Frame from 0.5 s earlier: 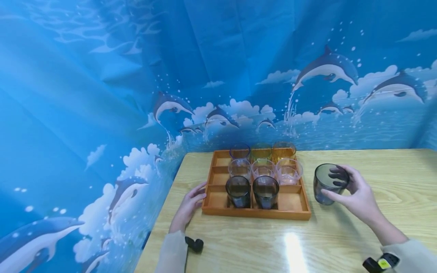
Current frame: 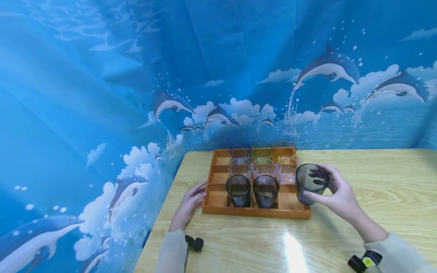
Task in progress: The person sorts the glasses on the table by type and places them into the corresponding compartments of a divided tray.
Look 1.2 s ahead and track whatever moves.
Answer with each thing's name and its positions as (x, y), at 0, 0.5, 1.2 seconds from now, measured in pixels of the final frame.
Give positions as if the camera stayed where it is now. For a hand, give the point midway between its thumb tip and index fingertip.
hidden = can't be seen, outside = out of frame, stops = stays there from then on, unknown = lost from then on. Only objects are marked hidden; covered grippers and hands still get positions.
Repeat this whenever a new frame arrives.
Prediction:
dark gray glass: (311, 184) (296, 185) (295, 191)
right hand: (312, 180) (298, 182) (297, 188)

